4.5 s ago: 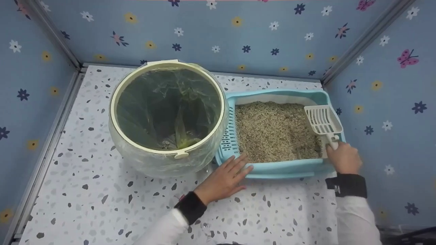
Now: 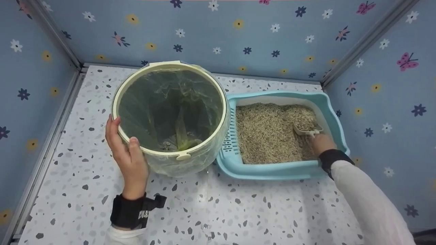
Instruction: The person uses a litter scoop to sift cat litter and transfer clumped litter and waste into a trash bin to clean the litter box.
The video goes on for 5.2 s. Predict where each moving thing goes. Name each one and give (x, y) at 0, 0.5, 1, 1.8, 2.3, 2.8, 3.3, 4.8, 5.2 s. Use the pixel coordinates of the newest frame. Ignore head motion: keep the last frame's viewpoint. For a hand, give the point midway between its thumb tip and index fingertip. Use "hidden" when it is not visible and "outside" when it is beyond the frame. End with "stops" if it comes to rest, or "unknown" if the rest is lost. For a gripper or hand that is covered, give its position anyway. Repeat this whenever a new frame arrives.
white slotted litter scoop: (306, 127) (302, 120) (304, 117) (310, 110) (305, 113) (299, 115) stops
right hand: (310, 141) (305, 136) (307, 135) (310, 129) (310, 133) (308, 134) (302, 134) (308, 135) (305, 136)

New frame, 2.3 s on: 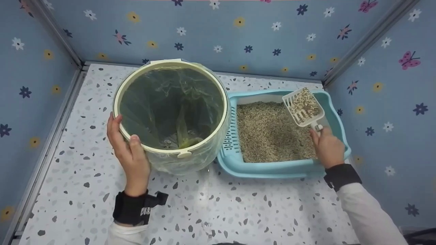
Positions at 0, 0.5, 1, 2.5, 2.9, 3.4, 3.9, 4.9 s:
white slotted litter scoop: (306, 112) (300, 113) (301, 113) (298, 117) (300, 115) (300, 115) (300, 113) (226, 82)
right hand: (311, 131) (309, 133) (303, 133) (309, 134) (306, 135) (306, 135) (306, 130) (257, 91)

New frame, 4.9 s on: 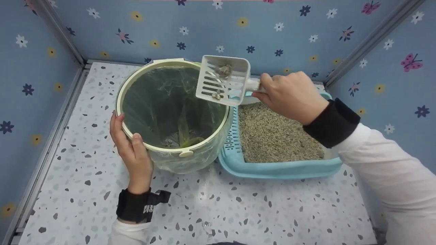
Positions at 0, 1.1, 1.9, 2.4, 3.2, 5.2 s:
white slotted litter scoop: (229, 82) (244, 94) (303, 137) (318, 146) (303, 147) (291, 126)
right hand: (259, 92) (274, 109) (316, 139) (332, 141) (313, 149) (298, 130)

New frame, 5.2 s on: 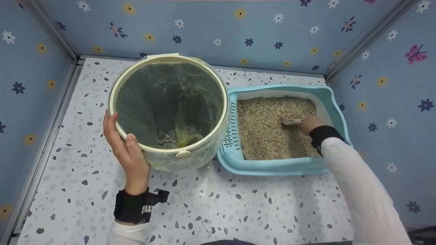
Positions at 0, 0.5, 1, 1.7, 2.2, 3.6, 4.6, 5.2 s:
white slotted litter scoop: (291, 121) (292, 118) (292, 116) (293, 113) (300, 110) (303, 110) (294, 111) (290, 114)

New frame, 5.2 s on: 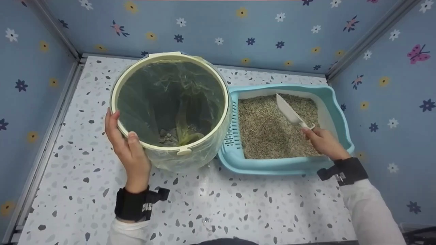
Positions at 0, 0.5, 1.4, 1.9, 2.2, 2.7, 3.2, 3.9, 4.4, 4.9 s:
white slotted litter scoop: (291, 113) (296, 110) (251, 83) (202, 89) (201, 92) (241, 76) (285, 103) (285, 121) (282, 115) (277, 112)
right hand: (299, 131) (303, 128) (277, 103) (235, 92) (234, 85) (270, 93) (296, 114) (294, 128) (288, 119) (282, 116)

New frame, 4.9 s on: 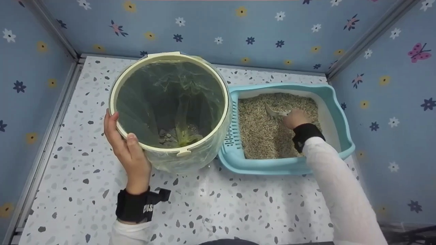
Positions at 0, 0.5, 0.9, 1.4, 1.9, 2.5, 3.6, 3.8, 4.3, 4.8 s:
white slotted litter scoop: (277, 112) (279, 111) (283, 106) (286, 104) (284, 105) (286, 106) (300, 106) (298, 108) (292, 110) (286, 114)
right hand: (282, 115) (283, 121) (283, 120) (286, 121) (285, 119) (289, 120) (298, 127) (297, 129) (298, 130) (288, 134)

